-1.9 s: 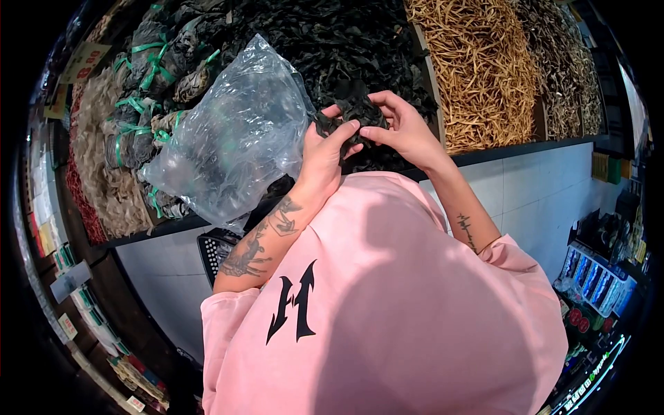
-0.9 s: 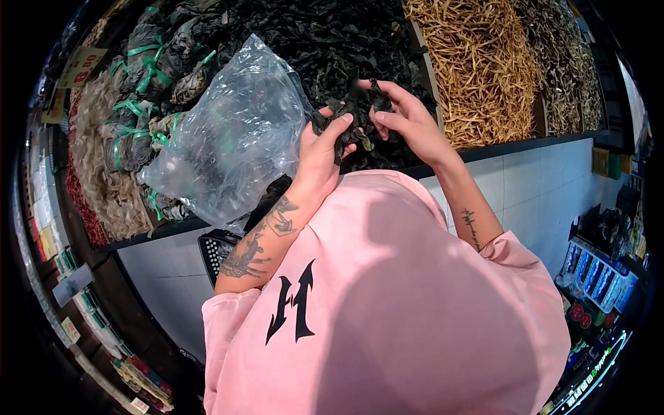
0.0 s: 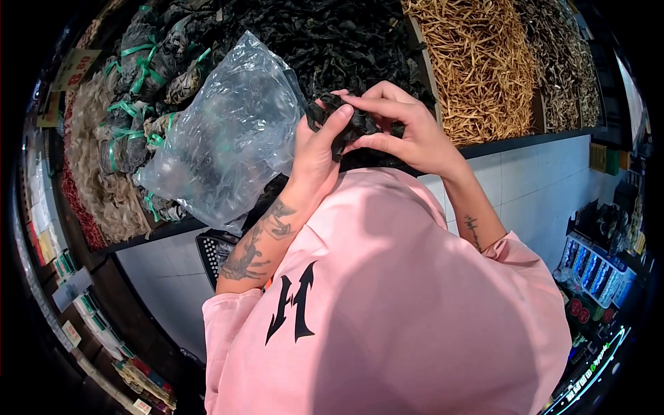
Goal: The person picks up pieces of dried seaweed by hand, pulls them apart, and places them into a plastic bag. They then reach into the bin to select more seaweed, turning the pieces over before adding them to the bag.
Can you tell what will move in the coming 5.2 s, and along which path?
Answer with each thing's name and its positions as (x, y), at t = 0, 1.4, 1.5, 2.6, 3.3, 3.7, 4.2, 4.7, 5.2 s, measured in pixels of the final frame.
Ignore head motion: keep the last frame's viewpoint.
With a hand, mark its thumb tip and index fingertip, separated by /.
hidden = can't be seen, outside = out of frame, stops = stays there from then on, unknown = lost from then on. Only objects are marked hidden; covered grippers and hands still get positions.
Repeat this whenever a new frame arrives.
large clump of dark dried seaweed: (340, 119) (312, 116) (311, 115) (314, 116) (316, 116) (317, 114) (316, 114) (316, 114) (320, 117)
left hand: (344, 104)/(346, 96) (344, 113)/(301, 81) (350, 118)/(291, 75) (350, 119)/(302, 78) (351, 119)/(305, 81) (349, 118)/(305, 81) (345, 114)/(302, 82) (342, 115)/(304, 82) (349, 122)/(309, 82)
right hand: (360, 147)/(345, 104) (365, 118)/(355, 97) (364, 117)/(356, 96) (374, 109)/(367, 99) (372, 115)/(362, 100) (368, 116)/(361, 100) (366, 106)/(374, 105) (366, 106)/(370, 106) (367, 101)/(367, 106)

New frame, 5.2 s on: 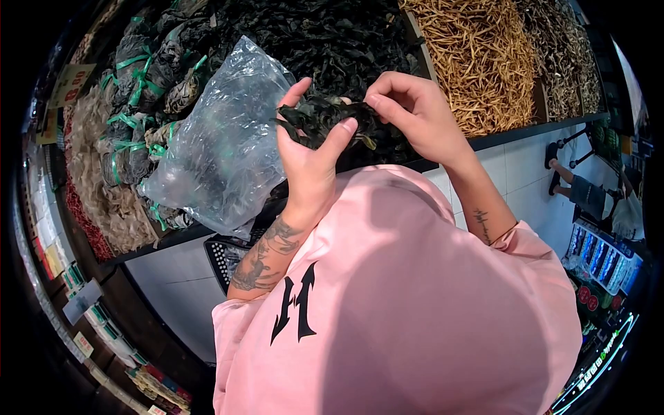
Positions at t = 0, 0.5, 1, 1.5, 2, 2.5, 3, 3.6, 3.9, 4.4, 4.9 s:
right hand: (369, 102)/(370, 107) (369, 100)/(367, 102) (373, 113)/(371, 107) (377, 106)/(376, 105) (366, 120)/(374, 114) (368, 115)/(372, 110) (372, 112)/(374, 105) (366, 110)/(367, 102) (361, 111)/(365, 104) (364, 108)/(367, 105) (371, 100)/(366, 101)

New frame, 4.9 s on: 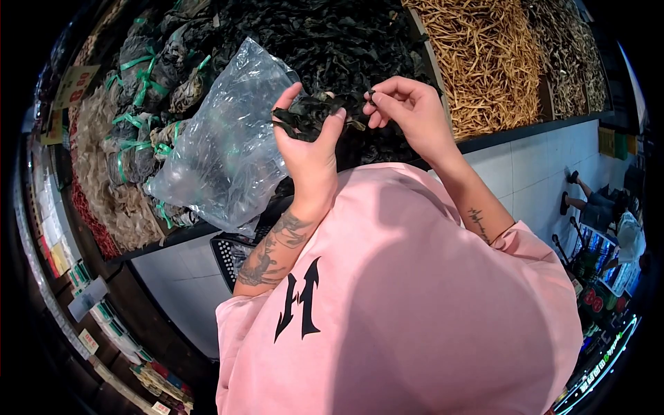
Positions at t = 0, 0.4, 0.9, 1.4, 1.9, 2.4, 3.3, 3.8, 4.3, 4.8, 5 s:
large clump of dark dried seaweed: (314, 116) (315, 117) (312, 115) (310, 111) (310, 113) (323, 111) (356, 107) (355, 111) (330, 121) (326, 126) (324, 128)
left hand: (342, 114)/(301, 88) (345, 113)/(303, 88) (344, 111)/(301, 85) (334, 107)/(296, 85) (334, 109)/(296, 87) (344, 110)/(310, 84) (356, 110)/(349, 87) (355, 109)/(350, 92) (336, 100)/(341, 87) (311, 98)/(337, 84) (308, 101)/(335, 85)
right hand: (373, 98)/(369, 99) (362, 111)/(365, 104) (364, 108)/(363, 103) (364, 103)/(362, 100) (381, 88)/(376, 89) (400, 81)/(378, 86) (395, 76)/(367, 92) (382, 86)/(366, 98) (394, 122)/(410, 102) (392, 104)/(398, 89) (387, 100)/(392, 91)

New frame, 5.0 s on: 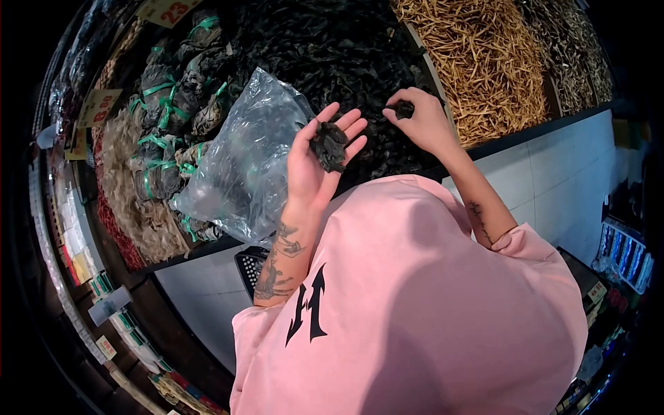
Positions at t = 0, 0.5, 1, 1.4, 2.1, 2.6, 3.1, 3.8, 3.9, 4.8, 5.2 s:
clear plastic bag: (247, 159) (247, 159) (247, 159) (247, 159) (247, 159) (247, 159) (254, 162) (248, 167) (247, 166) (230, 162) (226, 164)
large clump of dark dried seaweed: (330, 145) (337, 141) (345, 143) (350, 138) (352, 128) (366, 115) (378, 104) hidden hidden hidden hidden
left hand: (313, 122)/(337, 105) (320, 125)/(342, 103) (339, 130)/(349, 110) (347, 126)/(351, 115) (342, 121)/(340, 107) (385, 113)/(359, 76) (303, 120)/(278, 129) (200, 151)/(215, 165) (201, 156)/(216, 172) (214, 149)/(224, 164) (216, 148)/(226, 163)
right hand: (388, 115)/(393, 106) (377, 118)/(380, 114) (373, 122)/(376, 118) (364, 125)/(366, 125) (384, 87)/(362, 106) (389, 95)/(368, 95) (392, 75)/(354, 86) (242, 164)/(232, 140) (253, 135)/(254, 126) (345, 15)/(330, 0) (352, 9)/outside

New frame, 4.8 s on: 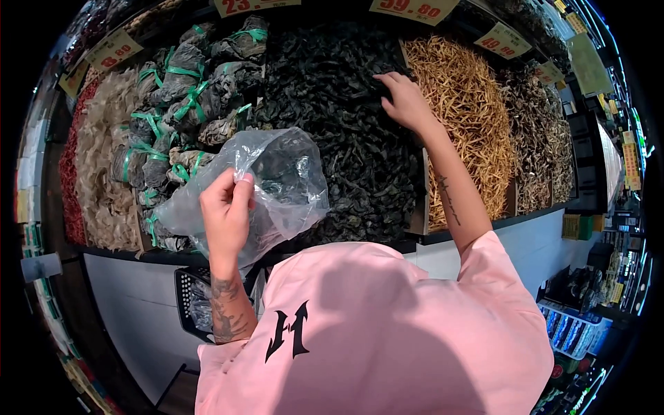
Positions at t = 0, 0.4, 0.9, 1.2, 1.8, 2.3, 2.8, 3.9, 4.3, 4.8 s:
small handful of dark dried seaweed: hidden (400, 88) (392, 94) (410, 99) (342, 107) (388, 97) (284, 147) hidden hidden hidden
small handful of dark dried seaweed: hidden hidden hidden hidden hidden hidden hidden (400, 113) (395, 121) (370, 136)
left hand: (247, 175)/(249, 193) (249, 174)/(251, 192) (249, 176)/(250, 192) (252, 173)/(256, 189) (245, 169)/(248, 187) (251, 168)/(257, 182) (259, 162)/(263, 180) (258, 170)/(263, 183) stops
right hand: (385, 97)/(379, 78) (394, 95)/(395, 85) (389, 103)/(387, 81) (404, 91)/(397, 78) (330, 110)/(331, 91) (383, 95)/(378, 90) (268, 154)/(260, 140) (410, 102)/(392, 96) (403, 102)/(385, 100) (368, 115)/(359, 118)

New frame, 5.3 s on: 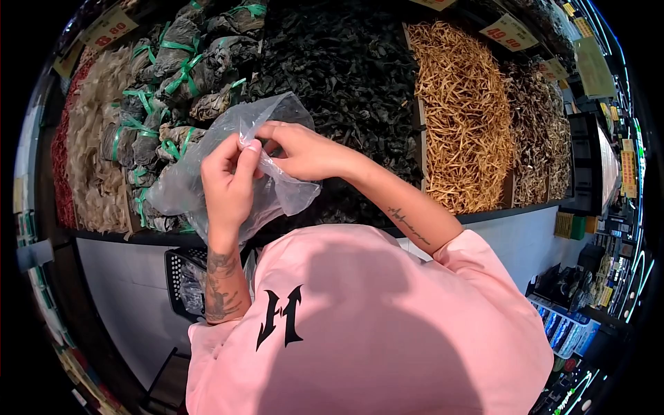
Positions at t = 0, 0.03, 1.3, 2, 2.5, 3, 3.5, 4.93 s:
clear plastic bag: (249, 169) (248, 171) (242, 169) (238, 171) stops
few dark dried seaweed strips: hidden hidden (382, 66) (417, 73) (399, 92) (411, 77) (392, 79) (396, 77)
left hand: (256, 141)/(257, 158) (253, 142)/(254, 159) (247, 147)/(248, 165) (240, 148)/(244, 163) (240, 149)/(243, 166) unknown
right hand: (266, 162)/(248, 139) (270, 154)/(253, 132) (378, 72)/(381, 55) (418, 65)/(409, 58) (390, 101)/(394, 88) (402, 81)/(414, 73) (387, 88)/(394, 75) (386, 85)/(395, 73)

